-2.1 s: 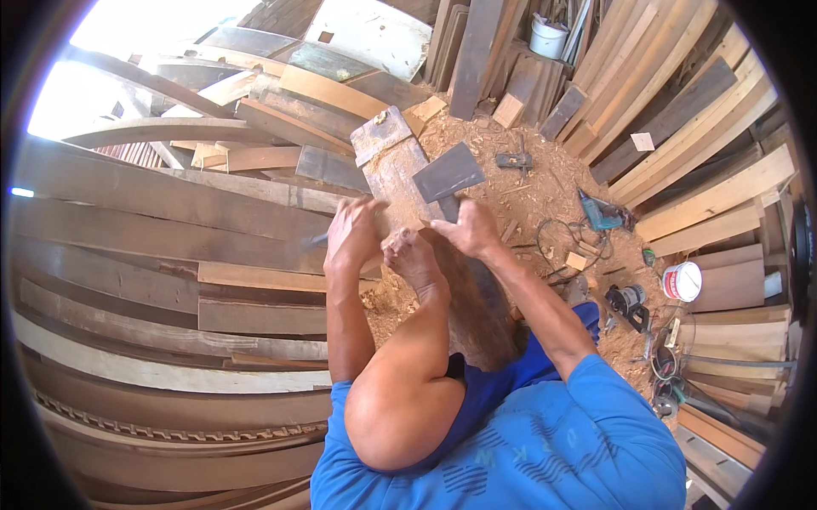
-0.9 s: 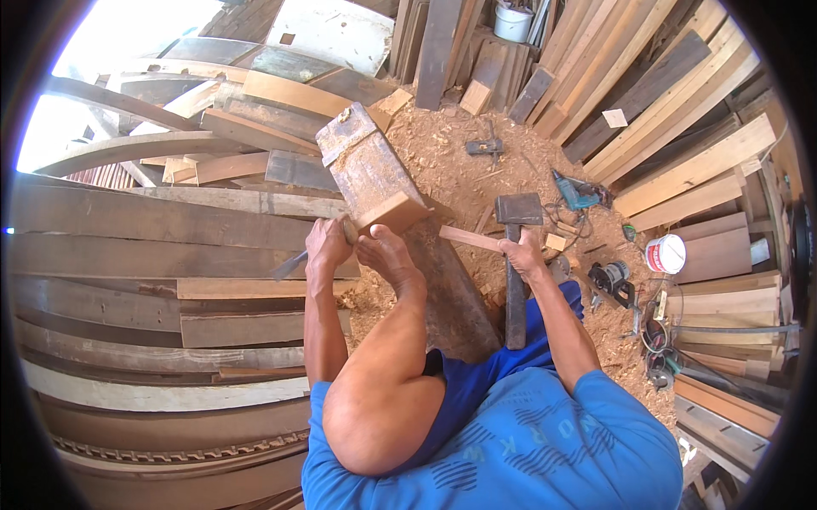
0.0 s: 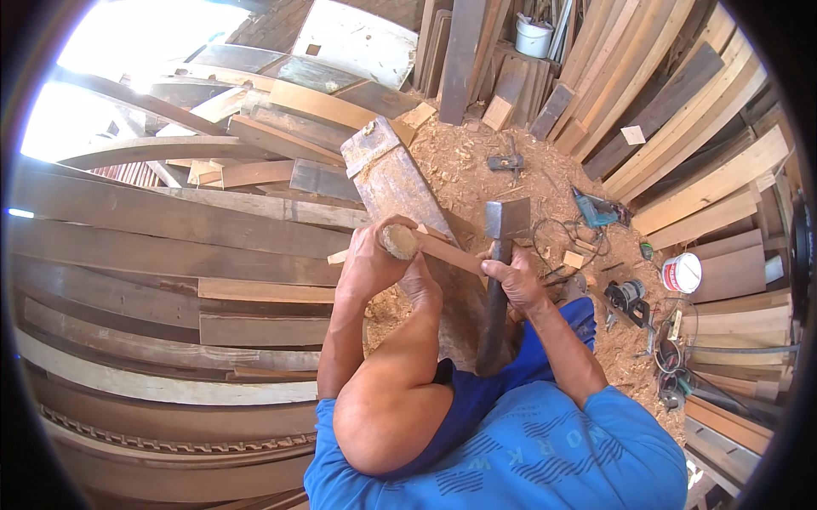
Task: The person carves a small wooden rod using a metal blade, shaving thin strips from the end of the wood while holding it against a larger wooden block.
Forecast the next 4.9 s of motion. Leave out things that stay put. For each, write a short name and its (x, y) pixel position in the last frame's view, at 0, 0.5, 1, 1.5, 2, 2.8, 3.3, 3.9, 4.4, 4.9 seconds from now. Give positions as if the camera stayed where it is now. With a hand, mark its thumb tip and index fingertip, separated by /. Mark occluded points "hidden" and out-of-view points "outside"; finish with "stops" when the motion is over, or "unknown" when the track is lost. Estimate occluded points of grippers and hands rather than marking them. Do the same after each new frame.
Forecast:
hatchet with dark handle: (503, 250) (490, 258) (517, 255) (531, 269) (548, 276) (544, 276) (541, 271) (538, 269) (555, 271) (586, 286)
chisel with round handle: (394, 242) (402, 244) (333, 272) (344, 245) (349, 226) (359, 227) (362, 224) (356, 229) (355, 230) (363, 144)
flat rectangular wooden block: (370, 249) (370, 249) (409, 238) (405, 213) (402, 184) (412, 192) (413, 190) (409, 189) (412, 192) (448, 158)
narrow wooden stick: (449, 252) (449, 261) (482, 240) (502, 254) (525, 255) (519, 257) (514, 251) (508, 253) (529, 252) (566, 260)
left hand: (419, 248)/(410, 228) (429, 249)/(420, 228) (372, 246)/(366, 235) (376, 224)/(367, 217) (385, 203)/(373, 189) (386, 207)/(378, 198) (392, 196)/(380, 196) (391, 195)/(380, 196) (397, 211)/(383, 203) (417, 151)/(422, 142)
right hand: (486, 263)/(487, 257) (472, 278)/(472, 270) (501, 265)/(502, 259) (519, 273)/(521, 268) (538, 271)/(540, 274) (532, 273)/(534, 275) (524, 268)/(530, 272) (522, 270)/(527, 269) (538, 269)/(543, 267) (573, 281)/(575, 277)

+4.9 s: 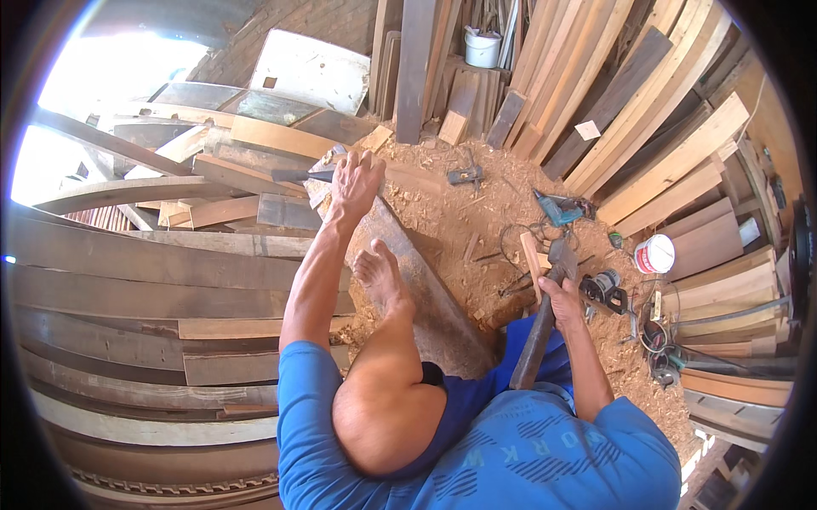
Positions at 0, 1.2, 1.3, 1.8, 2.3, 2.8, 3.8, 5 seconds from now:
hatchet with dark handle: (555, 283) (451, 267) (443, 277) (450, 288) (453, 254) (468, 271) (468, 269) (493, 282)
chisel with round handle: (322, 175) (354, 367) (367, 347) (346, 289) (365, 279) (376, 280) (384, 340) (350, 274)
flat rectangular wooden block: (406, 178) (434, 204) stops
narrow wooden stick: (532, 261) (425, 280) (424, 291) (421, 299) (388, 332) (388, 332) (392, 303) (403, 305)
left hand: (374, 175)/(378, 166) (387, 365)/(382, 344) (383, 345)/(378, 326) (366, 271)/(358, 272) (382, 268)/(379, 268) (393, 269)/(389, 266) (394, 306)/(387, 302) (367, 258)/(358, 261)
right hand: (542, 280)/(544, 276) (443, 289)/(452, 272) (441, 297)/(448, 282) (444, 307)/(458, 290) (429, 283)/(432, 271) (439, 302)/(441, 296) (445, 297)/(451, 281) (445, 304)/(444, 281)

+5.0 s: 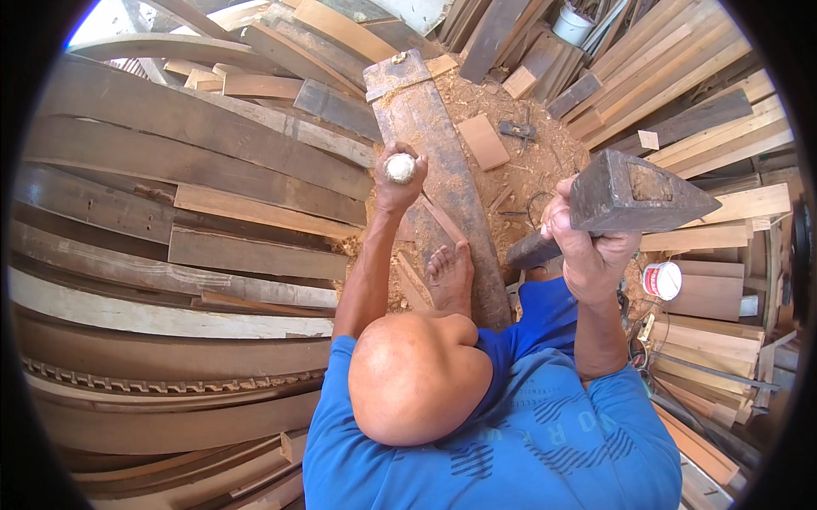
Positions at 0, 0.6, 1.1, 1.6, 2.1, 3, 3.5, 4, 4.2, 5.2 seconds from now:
hatchet with dark handle: (610, 208) (617, 209) (648, 175) (543, 94) (463, 156) (449, 181) stops
chisel with round handle: (401, 171) (397, 172) (410, 190) (404, 192) (410, 191) (463, 193) (491, 232) (502, 230) (499, 222) (448, 213)
narrow wooden stick: (444, 221) (444, 221) (444, 221) (444, 221) (444, 221) (423, 186) (459, 218) (450, 205) (440, 200) (408, 229)
thin wooden rod: hidden hidden hidden hidden hidden hidden hidden (464, 208) (474, 226) (432, 199)
left hand: (426, 160)/(415, 160) (426, 166)/(418, 166) (427, 175)/(419, 176) (429, 184)/(422, 178) (437, 185)/(432, 176) (507, 246)/(529, 223) (457, 221)/(456, 235) (451, 214)/(458, 230) (439, 208)/(449, 216) (411, 218)/(409, 225)
right hand: (557, 214)/(565, 189) (551, 212)/(561, 183) (584, 152)/(596, 103) (427, 149)/(428, 121) (459, 185)/(465, 173) (458, 197)/(454, 207) (483, 239)/(490, 237) (482, 223)/(482, 226) (478, 210)/(479, 212) (447, 225)/(455, 215)

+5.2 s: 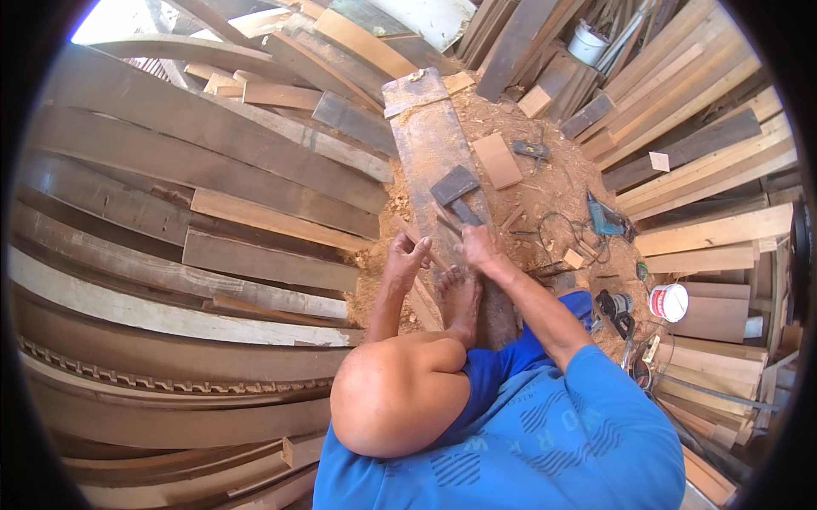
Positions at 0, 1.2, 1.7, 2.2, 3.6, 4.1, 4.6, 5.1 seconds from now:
hatchet with dark handle: (461, 201) (461, 201) (461, 201) (471, 211) (641, 185) (450, 214) (440, 231) (470, 220)
chisel with round handle: (462, 232) (504, 236) (474, 255) (404, 209) (425, 214) (421, 237) (425, 249) (403, 204)
narrow wooden stick: (423, 246) (449, 249) (447, 251) stops
thin wooden rod: (448, 218) (452, 161) stops
left hand: (427, 236)/(424, 242) (453, 251)/(450, 254) (492, 260)/(504, 230) (427, 195)/(423, 193) (447, 208)/(444, 206) (442, 224)/(437, 219) (445, 227)/(440, 215) (419, 190)/(417, 191)
right hand: (461, 244)/(469, 234) (485, 203)/(479, 205) (463, 214)/(461, 210) (484, 240)/(490, 231) (559, 198)/(583, 159) (484, 231)/(480, 205) (483, 234)/(470, 207) (473, 239)/(484, 226)

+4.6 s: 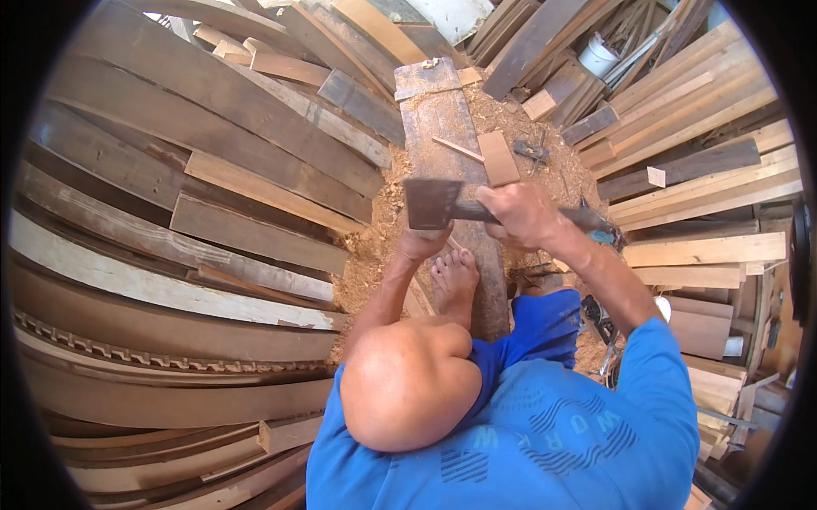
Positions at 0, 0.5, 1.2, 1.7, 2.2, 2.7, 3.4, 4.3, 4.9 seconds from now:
hatchet with dark handle: (460, 208) (477, 206) stops
chisel with round handle: (426, 232) (408, 184) (491, 263) (486, 264) (508, 239) (489, 253) (512, 242) (491, 262) (502, 237)
narrow wooden stick: (454, 245) (454, 245) (444, 225) (439, 216) (486, 222) (468, 239) (468, 250) (451, 217) (439, 221)
left hand: (448, 211)/(445, 199) (425, 172)/(423, 172) (459, 250)/(451, 218) (429, 219)/(451, 237) (465, 236)/(466, 236) (460, 242)/(470, 250) (378, 228)/(383, 238) (448, 219)/(448, 209) (414, 225)/(411, 230)
right hand: (491, 220)/(481, 191) (472, 227)/(483, 216) (468, 245)/(461, 247) (469, 250)/(459, 248) (484, 220)/(485, 225) (467, 242)/(472, 248) (493, 237)/(491, 236) (473, 221)/(469, 226) (493, 210)/(486, 206)

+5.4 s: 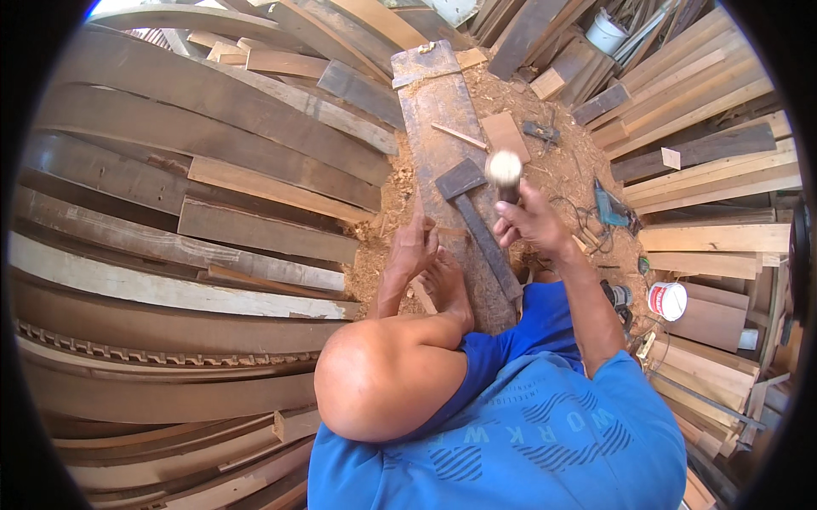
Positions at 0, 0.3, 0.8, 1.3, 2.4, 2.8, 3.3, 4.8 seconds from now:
chisel with round handle: (506, 181) (497, 192) (476, 180) (468, 186) (489, 192) (470, 204) (475, 286) (492, 221)
left hand: (434, 229)/(430, 222) (439, 235)/(435, 227) (442, 237)/(438, 229) (444, 229)/(443, 224) (431, 223)/(426, 221) (431, 227)/(426, 225) (418, 223)/(420, 216) (423, 223)/(419, 218)
right hand: (506, 207)/(497, 190) (486, 204)/(492, 180) (457, 190)/(460, 179) (449, 191)/(454, 187) (464, 195)/(470, 197) (451, 219)/(457, 214) (486, 304)/(475, 300) (485, 246)/(480, 225)

